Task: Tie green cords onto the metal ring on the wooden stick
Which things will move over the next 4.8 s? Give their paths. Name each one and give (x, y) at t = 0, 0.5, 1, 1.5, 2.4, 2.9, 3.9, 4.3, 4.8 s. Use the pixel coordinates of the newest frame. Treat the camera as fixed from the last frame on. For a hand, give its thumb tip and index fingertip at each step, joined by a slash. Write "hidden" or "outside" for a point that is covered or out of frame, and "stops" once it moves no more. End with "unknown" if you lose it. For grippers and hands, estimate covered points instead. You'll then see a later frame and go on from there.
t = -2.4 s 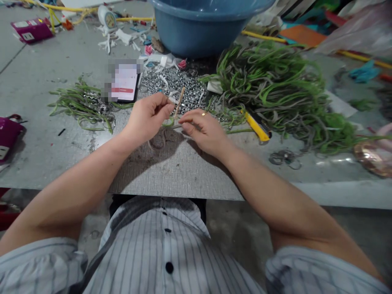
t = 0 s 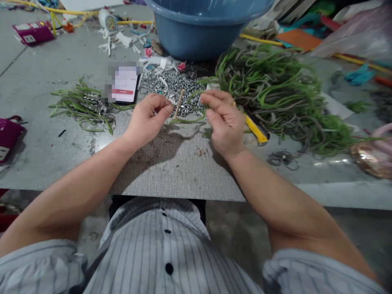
green cord: (193, 96) (193, 99) (180, 106) (185, 126) (181, 124) (185, 141) (185, 147) (185, 147) (179, 136)
gray cord: (183, 135) (181, 134) (178, 132) hidden hidden hidden (138, 118) (138, 120) (165, 127)
small metal ring clasp: (172, 105) (177, 108) (163, 89) (167, 90) (161, 87) (182, 110) (183, 121) (185, 125) (176, 105)
left hand: (169, 109)/(164, 117) (181, 106)/(169, 117) (164, 84)/(161, 99) (161, 90)/(166, 99) (161, 87)/(161, 96) (186, 113)/(174, 122) (181, 125)/(175, 131) (180, 128)/(175, 137) (182, 113)/(174, 121)
right hand: (194, 113)/(181, 105) (202, 112)/(192, 100) (185, 118)/(187, 112) (181, 139)/(180, 147) (179, 138)/(184, 149) (184, 125)/(180, 112) (180, 123)/(184, 130) (186, 126)/(188, 132) (186, 120)/(188, 132)

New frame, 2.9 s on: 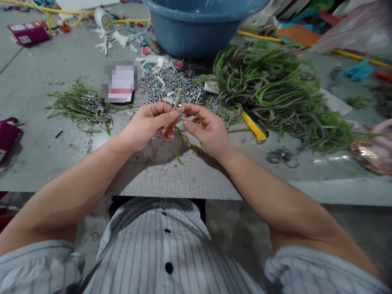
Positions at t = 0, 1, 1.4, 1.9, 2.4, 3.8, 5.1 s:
green cord: (181, 140) (182, 146) (182, 146) (175, 135) (172, 125) (174, 138) (170, 138)
gray cord: hidden (134, 118) (135, 120) (162, 126) (183, 131) (192, 108) (196, 97)
small metal ring clasp: (178, 109) (179, 120) (181, 125) (172, 104) (162, 98) (170, 108) (166, 105)
left hand: (181, 112)/(170, 121) (177, 124)/(171, 131) (177, 128)/(171, 136) (178, 112)/(170, 120) (169, 98)/(168, 113) (180, 114)/(169, 123) (170, 109)/(165, 118)
right hand: (180, 124)/(176, 111) (176, 122)/(181, 129) (183, 125)/(185, 131) (182, 119)/(185, 131) (177, 133)/(178, 137) (222, 87)/(211, 108) (216, 94)/(206, 109)

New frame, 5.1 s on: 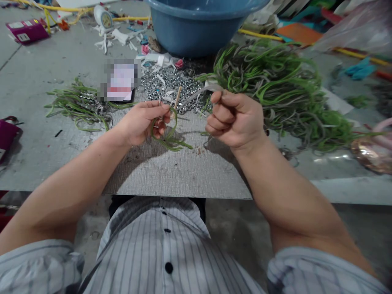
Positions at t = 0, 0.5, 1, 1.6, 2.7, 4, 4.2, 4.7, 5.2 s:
green cord: (170, 137) (170, 137) (170, 137) (171, 137) (170, 144) (174, 146) (171, 145) (166, 141) (197, 113)
gray cord: (197, 95) (205, 97) (217, 106) (214, 110) (177, 124) (180, 120) (179, 118) (173, 128) (179, 145)
small metal ring clasp: (167, 104) (166, 103) (167, 103) (166, 104) (176, 114) hidden hidden (170, 103) (180, 110)
left hand: (170, 108)/(165, 116) (166, 107)/(164, 114) (166, 109)/(165, 117) (169, 110)/(166, 118) (173, 118)/(169, 128) (177, 131)/(172, 141) (174, 125)/(169, 135) (167, 112)/(163, 123) (182, 119)/(172, 126)
right hand: (217, 92)/(207, 107) (233, 86)/(218, 104) (220, 98)/(200, 101) (236, 77)/(225, 98) (178, 121)/(166, 120) (178, 136)/(165, 120) (174, 138)/(164, 119) (180, 129)/(169, 127) (182, 124)/(182, 91)

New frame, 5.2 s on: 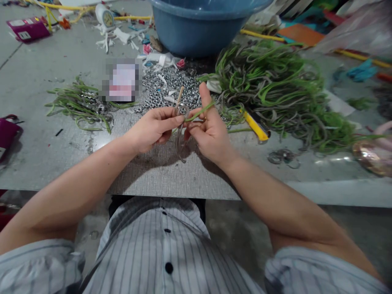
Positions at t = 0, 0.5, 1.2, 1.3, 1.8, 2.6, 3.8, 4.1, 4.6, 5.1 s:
green cord: (199, 114) (202, 116) (195, 109) (184, 106) (168, 122) (168, 101) (166, 125) (179, 126) (184, 133) (184, 133)
gray cord: (181, 145) (179, 135) (187, 135) (178, 118) (168, 129) (169, 122) (173, 117) (184, 115) (183, 124) (185, 121)
small metal ring clasp: (183, 110) (183, 120) (175, 106) (170, 100) (168, 98) (151, 80) (168, 94) (178, 112) (181, 122) (183, 120)
left hand: (184, 119)/(174, 127) (183, 125)/(179, 132) (176, 110)/(174, 120) (172, 104)/(170, 114) (167, 100)/(167, 108) (155, 81)/(155, 91) (166, 97)/(162, 105) (179, 120)/(175, 127) (178, 130)/(172, 136) (184, 125)/(174, 136)
right hand: (184, 124)/(184, 91) (186, 126)/(181, 115) (185, 122)/(184, 119) (183, 125)/(184, 127) (173, 140)/(173, 139) (179, 139)/(182, 141) (185, 125)/(185, 125) (187, 117)/(179, 118) (181, 123)/(180, 131) (190, 115)/(188, 123)

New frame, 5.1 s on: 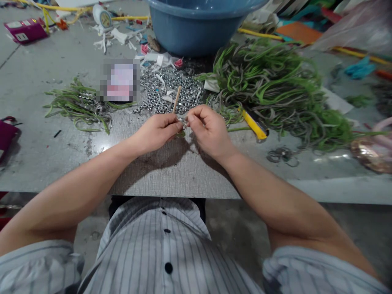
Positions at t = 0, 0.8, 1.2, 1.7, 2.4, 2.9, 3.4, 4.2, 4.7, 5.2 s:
green cord: (181, 133) (178, 121) (185, 113) (190, 108) (198, 119) (186, 125) (183, 129) (184, 130) (183, 132) (185, 121)
gray cord: (183, 121) (170, 132) (167, 130) (171, 134) hidden hidden hidden hidden hidden hidden
small metal ring clasp: (181, 120) (169, 102) (165, 99) (169, 104) (178, 117) (176, 119) (176, 120) (175, 120) (176, 120) (178, 115)
left hand: (181, 125)/(172, 136) (174, 106)/(170, 114) (168, 103)/(163, 110) (173, 110)/(171, 116) (179, 122)/(178, 131) (177, 125)/(175, 133) (178, 127)/(174, 137) (181, 126)/(180, 132) (180, 125)/(177, 133) (182, 116)/(177, 127)
right hand: (187, 115)/(186, 123) (172, 133)/(175, 132) (197, 110)/(200, 102) (179, 130)/(170, 109) (180, 127)/(178, 126) (179, 136)/(182, 139) (177, 131)/(184, 145) (170, 137)/(185, 146) (167, 141)/(179, 145) (173, 132)/(179, 134)

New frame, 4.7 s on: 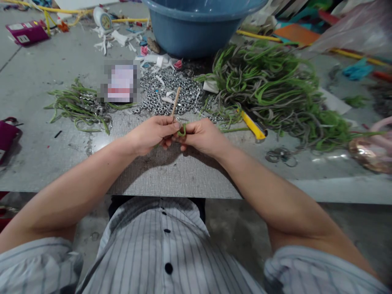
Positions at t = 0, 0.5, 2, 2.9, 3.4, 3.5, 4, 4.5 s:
green cord: (183, 132) (184, 122) (175, 122) (177, 120) (179, 121) (179, 121) (179, 120) (175, 117)
gray cord: hidden hidden (176, 118) (166, 129) (162, 140) (162, 140) (176, 143) (175, 137)
small metal ring clasp: (176, 120) (177, 115) (166, 99) (157, 98) (157, 101) (159, 102) (166, 101) (159, 93)
left hand: (179, 125)/(176, 133) (181, 117)/(176, 127) (166, 99)/(158, 117) (156, 99)/(148, 114) (157, 103)/(151, 115) (159, 103)/(153, 115) (167, 102)/(161, 121) (160, 93)/(155, 109)
right hand: (166, 141)/(178, 145) (173, 133)/(179, 134) (182, 124)/(181, 132) (168, 144)/(175, 152) (162, 161)/(170, 165) (161, 163)/(168, 167) (188, 116)/(181, 117) (180, 117)/(180, 129)

